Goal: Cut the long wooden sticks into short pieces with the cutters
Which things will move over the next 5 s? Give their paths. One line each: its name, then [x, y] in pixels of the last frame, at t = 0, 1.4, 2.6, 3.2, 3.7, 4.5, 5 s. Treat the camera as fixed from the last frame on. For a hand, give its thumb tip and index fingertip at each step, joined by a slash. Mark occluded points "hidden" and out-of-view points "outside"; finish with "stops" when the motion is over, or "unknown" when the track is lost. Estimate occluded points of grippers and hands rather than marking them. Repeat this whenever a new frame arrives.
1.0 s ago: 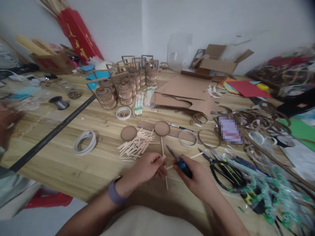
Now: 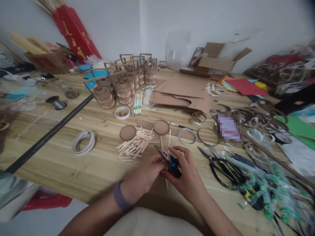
blue-handled cutting pliers: [172, 165] [183, 180] [183, 182] [182, 181] [189, 174] [179, 156] [175, 163]
long thin wooden stick: [169, 148] [177, 166] [179, 168] [178, 167] [165, 149] [180, 156] [169, 169]
left hand: [175, 161]/[173, 164] [178, 177]/[175, 186] [175, 178]/[172, 189] [174, 173]/[171, 187] [160, 160]/[159, 171] [160, 161]/[159, 169] [175, 163]/[169, 173]
right hand: [166, 168]/[167, 150] [185, 195]/[177, 192] [182, 196]/[177, 192] [182, 198]/[176, 191] [183, 178]/[183, 180] [176, 159]/[177, 160] [172, 168]/[166, 159]

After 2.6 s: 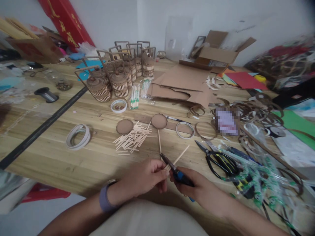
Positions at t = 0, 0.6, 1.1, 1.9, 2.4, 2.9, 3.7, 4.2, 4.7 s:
blue-handled cutting pliers: [179, 174] [179, 174] [186, 167] [176, 149] [172, 157] [174, 155] [187, 173] [179, 171] [179, 170]
long thin wooden stick: [176, 161] [175, 160] [162, 143] [177, 150] [166, 162] [160, 152] [163, 153] [170, 162] [171, 161]
left hand: [172, 171]/[169, 181] [170, 166]/[167, 180] [157, 154]/[156, 165] [157, 154]/[156, 162] [172, 157]/[166, 167] [168, 153]/[165, 161] [168, 157]/[166, 162] [174, 163]/[170, 176] [174, 165]/[170, 175]
right hand: [178, 188]/[173, 184] [178, 190]/[172, 183] [180, 171]/[179, 172] [173, 152]/[174, 153] [169, 162]/[163, 153] [164, 159]/[163, 141] [182, 181]/[179, 179] [176, 183]/[170, 181] [177, 183]/[173, 179]

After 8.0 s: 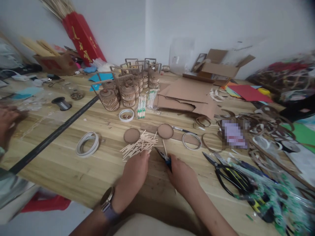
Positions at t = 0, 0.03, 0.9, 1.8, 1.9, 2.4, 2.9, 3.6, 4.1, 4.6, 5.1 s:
blue-handled cutting pliers: [168, 161] [168, 161] [172, 164] [177, 166] [183, 164] [184, 162] [186, 166] [200, 164] [177, 176] [156, 189] [165, 162]
long thin wooden stick: [169, 165] [169, 165] [170, 168] [173, 164] [178, 159] [178, 156] [169, 163] [163, 146] [136, 143] [107, 149] [122, 147]
left hand: [145, 156]/[148, 158] [145, 155]/[148, 157] [155, 169]/[158, 170] [165, 178]/[165, 187] [168, 176]/[169, 186] [176, 180]/[176, 189] [169, 176]/[167, 186] [166, 155]/[163, 160] [146, 149]/[146, 155] [118, 154]/[119, 158] [136, 155]/[138, 160]
right hand: [172, 170]/[169, 162] [172, 169]/[170, 162] [173, 169]/[173, 166] [182, 172]/[178, 168] [180, 168]/[178, 168] [176, 164]/[177, 165] [175, 168]/[176, 165] [184, 165]/[189, 160] [168, 191]/[169, 173] [155, 202]/[155, 186] [161, 169]/[165, 163]

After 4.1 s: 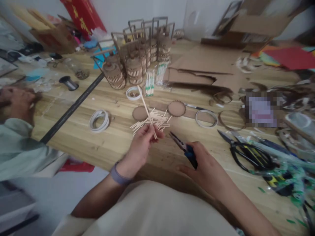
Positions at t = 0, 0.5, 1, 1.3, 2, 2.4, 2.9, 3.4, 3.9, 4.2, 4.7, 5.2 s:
blue-handled cutting pliers: [188, 152] [165, 163] [175, 140] [183, 143] [203, 157] [198, 160] [199, 159] [199, 159] [197, 157] [210, 153] [192, 140] [193, 138]
long thin wooden stick: [147, 112] [116, 120] [134, 117] [158, 122] [178, 128] [195, 139] [199, 139] [200, 141] [200, 139] [185, 128] [203, 140] [203, 136]
left hand: [156, 126]/[156, 132] [127, 130]/[129, 134] [146, 130]/[148, 136] [168, 132]/[167, 139] [181, 142]/[181, 148] [190, 154]/[190, 167] [190, 155]/[186, 169] [188, 153]/[186, 163] [186, 149]/[184, 161] [172, 138]/[171, 147] [169, 145]/[174, 149] unknown
right hand: [178, 165]/[180, 150] [165, 173]/[165, 161] [170, 146]/[175, 141] [168, 145]/[177, 136] [197, 162]/[190, 159] [196, 172]/[187, 167] [200, 172]/[192, 168] [196, 170]/[187, 165] [192, 167]/[187, 162] [197, 153]/[195, 153] [188, 139]/[190, 140] [187, 140]/[189, 140]

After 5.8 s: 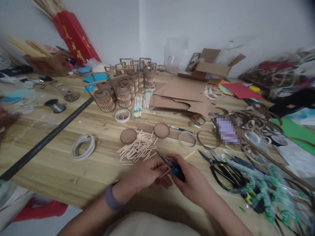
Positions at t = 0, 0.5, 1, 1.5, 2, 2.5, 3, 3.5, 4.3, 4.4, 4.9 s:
blue-handled cutting pliers: [175, 169] [175, 164] [172, 166] [185, 180] [180, 179] [180, 180] [179, 182] [185, 178] [173, 158] [181, 158] [181, 167]
long thin wooden stick: [176, 166] [164, 156] [162, 149] [173, 159] [176, 164] [177, 164] [177, 167] [164, 149] [177, 158] [177, 160] [175, 166]
left hand: [173, 166]/[170, 175] [169, 162]/[167, 170] [168, 155]/[170, 161] [172, 168]/[171, 179] [172, 172]/[170, 184] [171, 174]/[169, 184] [169, 172]/[167, 187] [160, 159]/[159, 171] unknown
right hand: [172, 172]/[164, 159] [168, 168]/[166, 150] [167, 169]/[167, 155] [184, 191]/[177, 187] [178, 191]/[174, 187] [175, 190]/[172, 186] [178, 195]/[172, 188] [178, 183]/[177, 182] [172, 159]/[173, 160] [173, 158]/[174, 160] [174, 165]/[169, 160]

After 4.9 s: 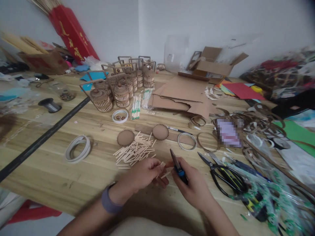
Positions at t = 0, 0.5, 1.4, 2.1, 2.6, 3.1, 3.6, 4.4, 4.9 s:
blue-handled cutting pliers: [180, 172] [173, 177] [177, 169] [179, 180] [175, 181] [176, 183] [176, 180] [174, 182] [179, 172]
long thin wooden stick: [173, 171] [169, 174] [152, 151] [160, 157] [166, 173] [168, 173] [169, 171] [169, 171] [167, 172]
left hand: [171, 164]/[165, 175] [171, 175]/[168, 186] [158, 154]/[158, 160] [162, 162]/[164, 170] [170, 176]/[169, 190] [169, 176]/[169, 189] [170, 176]/[167, 186] [168, 173]/[164, 187] [160, 172]/[160, 180]
right hand: [172, 170]/[167, 165] [169, 180]/[158, 161] [165, 173]/[166, 167] [177, 197]/[168, 177] [179, 203]/[167, 191] [182, 207]/[169, 192] [180, 201]/[172, 193] [175, 199]/[168, 190] [175, 172]/[172, 169]

